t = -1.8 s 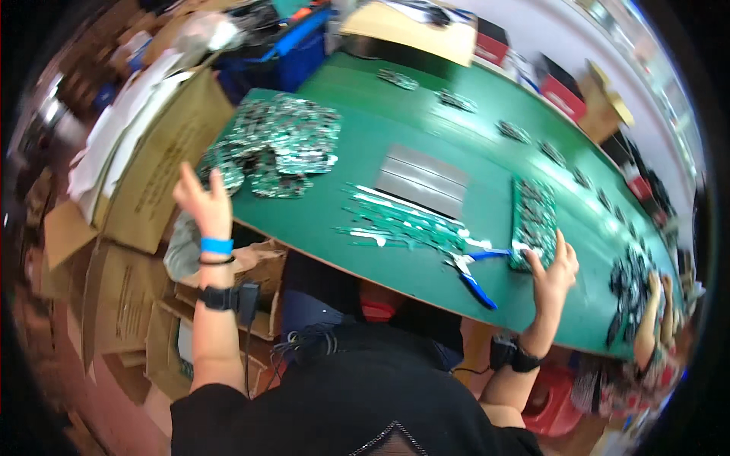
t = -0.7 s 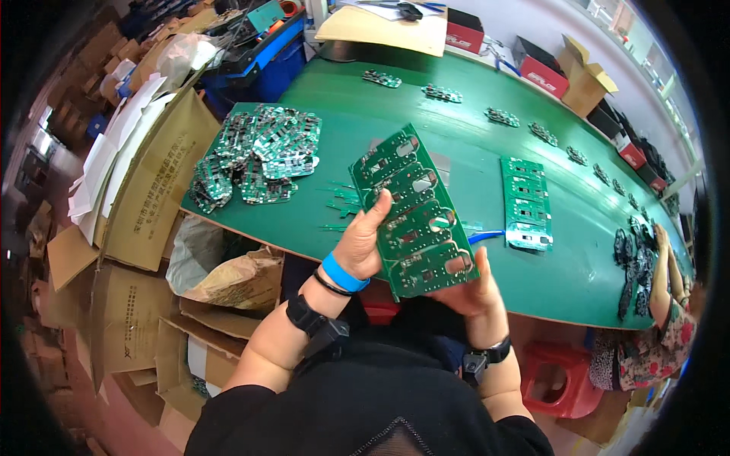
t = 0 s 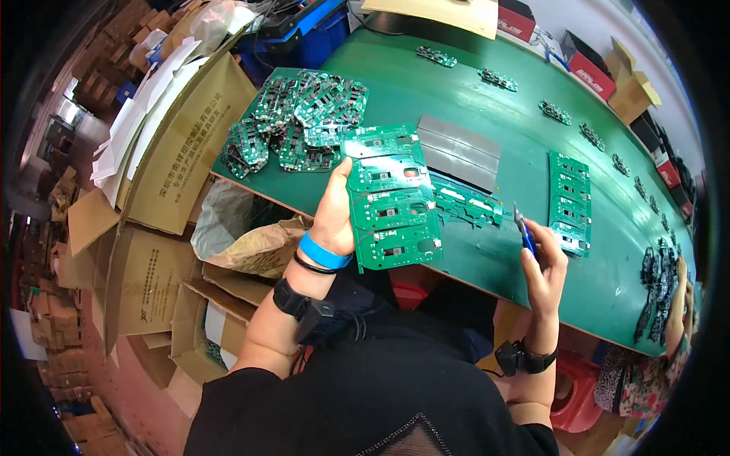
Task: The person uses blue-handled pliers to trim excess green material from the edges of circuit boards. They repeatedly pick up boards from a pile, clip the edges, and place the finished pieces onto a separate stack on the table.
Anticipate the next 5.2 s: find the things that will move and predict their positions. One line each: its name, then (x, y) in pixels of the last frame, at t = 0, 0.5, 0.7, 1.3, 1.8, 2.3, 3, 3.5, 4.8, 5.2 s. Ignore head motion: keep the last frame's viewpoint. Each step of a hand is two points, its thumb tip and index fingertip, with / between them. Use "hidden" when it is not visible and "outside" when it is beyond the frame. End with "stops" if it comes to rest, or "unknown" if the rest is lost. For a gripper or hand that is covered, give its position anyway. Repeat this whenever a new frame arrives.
blue-handled pliers: (525, 234) (478, 199) (488, 199) (472, 200) (465, 201) (466, 200) (489, 206) (462, 205) (464, 219) (451, 225)
green four-board circuit panel: (392, 197) (402, 194) (410, 190) (413, 217) (414, 221) (414, 222) (398, 222) (414, 228) (392, 224) (405, 211)
left hand: (350, 152)/(405, 154) (371, 163)/(415, 160) (375, 157)/(423, 158) (392, 186)/(422, 174) (396, 194)/(420, 177) (399, 194)/(422, 179) (356, 182)/(413, 189) (387, 193)/(422, 190) (350, 181)/(409, 179) (362, 172)/(417, 178)
right hand: (520, 253)/(528, 222) (459, 211)/(471, 193) (481, 206)/(485, 185) (479, 223)/(484, 176) (480, 224)/(481, 175) (482, 222)/(480, 176) (496, 229)/(502, 190) (469, 227)/(476, 183) (468, 242)/(477, 200) (462, 248)/(467, 201)

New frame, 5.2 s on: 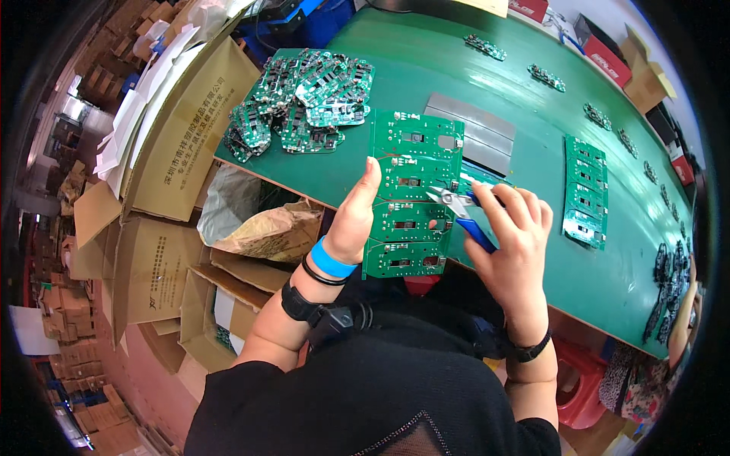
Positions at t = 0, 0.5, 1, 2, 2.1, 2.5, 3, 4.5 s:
blue-handled pliers: (462, 212) (453, 207) (453, 205) (468, 203) (468, 204) (448, 227) (440, 223) (441, 221)
green four-board circuit panel: (414, 195) (414, 194) (413, 193) (393, 204) (393, 202) (400, 179) stops
left hand: (367, 154)/(427, 160) (370, 157)/(423, 159) (368, 155)/(422, 158) (345, 159)/(406, 153) (345, 157)/(407, 153) (352, 135)/(413, 138) (352, 134)/(411, 134) (349, 130)/(409, 129)
right hand: (474, 236)/(480, 186) (465, 233)/(471, 182) (464, 231)/(469, 181) (473, 228)/(480, 186) (474, 226)/(481, 184) (460, 252)/(460, 201) (461, 246)/(454, 198) (456, 246)/(452, 196)

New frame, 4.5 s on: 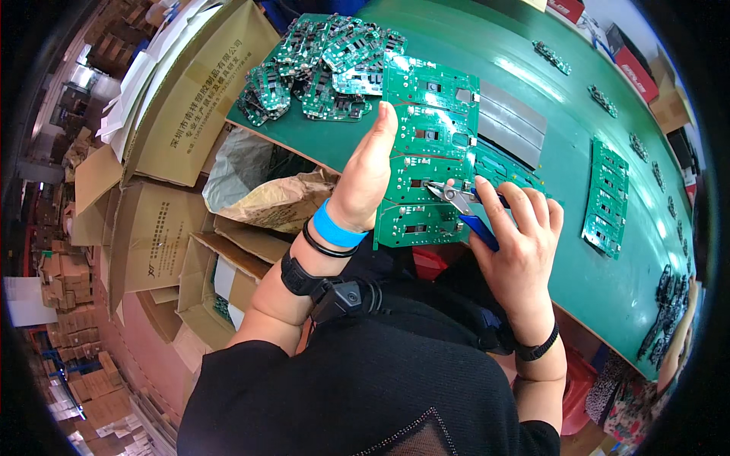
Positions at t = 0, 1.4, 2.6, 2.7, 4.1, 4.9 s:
blue-handled pliers: (467, 206) (464, 234) (462, 227) (462, 227) (524, 248) (524, 243)
green four-board circuit panel: (428, 154) (420, 142) (422, 137) (422, 137) (440, 185) (499, 67)
left hand: (382, 99)/(444, 106) (368, 91)/(438, 106) (377, 84)/(438, 94) (376, 84)/(438, 95) (400, 125)/(465, 140) (507, 62)/(522, 22)
right hand: (477, 233)/(481, 181) (477, 259)/(481, 206) (479, 250)/(475, 202) (477, 252)/(474, 203) (530, 266)/(548, 228) (526, 189)/(532, 190)

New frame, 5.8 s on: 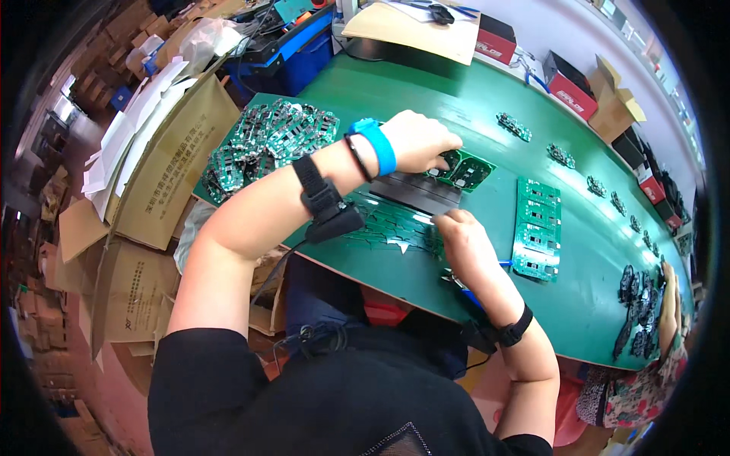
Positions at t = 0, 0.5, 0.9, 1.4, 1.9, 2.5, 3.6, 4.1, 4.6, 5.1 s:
green four-board circuit panel: (439, 166) (427, 153) (429, 162) (423, 166) (399, 164) hidden hidden hidden hidden hidden
small green circuit board: hidden hidden hidden hidden hidden (360, 126) (442, 102) (455, 95) stops
small green circuit board: hidden hidden hidden hidden hidden (405, 152) (462, 103) (411, 89) (385, 75) (398, 79)
small green circuit board: hidden hidden hidden hidden hidden (422, 159) (452, 173) (446, 187) stops
small green circuit board: hidden hidden hidden hidden hidden (438, 164) (468, 220) (465, 230) stops
left hand: (445, 165)/(453, 148) (452, 134)/(451, 123) (459, 130)/(453, 132) (447, 136)/(442, 138) (441, 123)/(441, 131) (402, 161)/(404, 152) (455, 93)/(446, 86) (409, 65)/(401, 70) (432, 81)/(425, 69) (410, 71)/(400, 68)
right hand: (446, 233)/(439, 223) (450, 220)/(449, 207) (469, 209)/(467, 202) (464, 229)/(464, 223) (449, 175)/(440, 158) (440, 154)/(442, 147) (462, 185)/(467, 170) (454, 195)/(458, 181) stops

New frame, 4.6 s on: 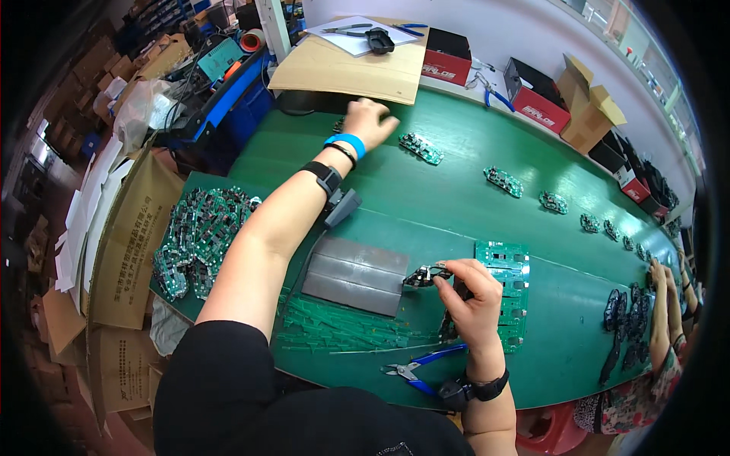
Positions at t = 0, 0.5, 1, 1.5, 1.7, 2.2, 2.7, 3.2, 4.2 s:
green four-board circuit panel: (505, 294) (505, 294) (505, 294) (505, 294) (505, 294) (505, 294) (505, 294) (484, 290) (377, 304)
small green circuit board: (341, 125) (357, 130) (360, 145) stops
small green circuit board: (425, 276) (424, 276) (418, 278) (305, 121) (302, 128) (297, 145) stops
small green circuit board: (451, 323) (448, 322) (441, 315) (436, 299) (434, 295) (426, 302) (403, 299) (203, 191) hidden
left hand: (396, 125)/(386, 111) (369, 117)/(358, 114) (430, 279)/(438, 258) (289, 107)/(290, 109) (298, 102)/(280, 106) (350, 293)/(351, 290) (399, 310)/(403, 269) (198, 196)/(191, 182) (374, 279)/(406, 268)
right hand: (437, 280)/(443, 265) (434, 281)/(440, 263) (433, 271)/(438, 250) (442, 264)/(442, 250) (447, 267)/(443, 249) (437, 267)/(431, 250) (409, 270)/(407, 255) (487, 249)/(492, 230) (374, 347)/(426, 279)

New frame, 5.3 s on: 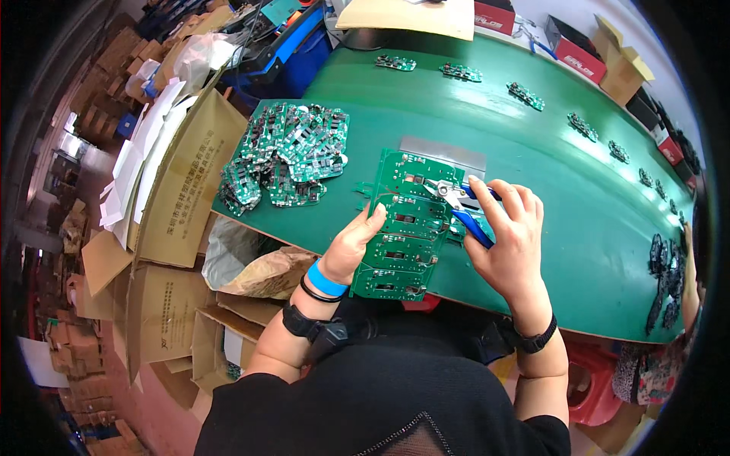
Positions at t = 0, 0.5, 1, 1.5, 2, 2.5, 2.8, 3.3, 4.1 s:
blue-handled pliers: (461, 205) (462, 204) (465, 202) (469, 214) (491, 210) (451, 214) (450, 213) (451, 211) (471, 209)
green four-board circuit panel: (405, 227) (407, 226) (411, 224) (393, 220) (398, 211) (410, 204) (409, 203) (411, 202) (400, 213)
left hand: (380, 203)/(407, 189) (387, 204)/(412, 189) (388, 205)/(412, 189) (349, 184)/(403, 178) (347, 178)/(404, 175) (371, 177)/(414, 174) (371, 178)/(413, 177) (372, 174)/(413, 172) (355, 176)/(410, 172)
right hand: (477, 231)/(475, 182) (477, 235)/(477, 181) (478, 233)/(476, 185) (480, 239)/(480, 196) (493, 233)/(501, 186) (468, 239)/(466, 191) (465, 238)/(463, 188) (467, 239)/(464, 190) (478, 233)/(481, 191)

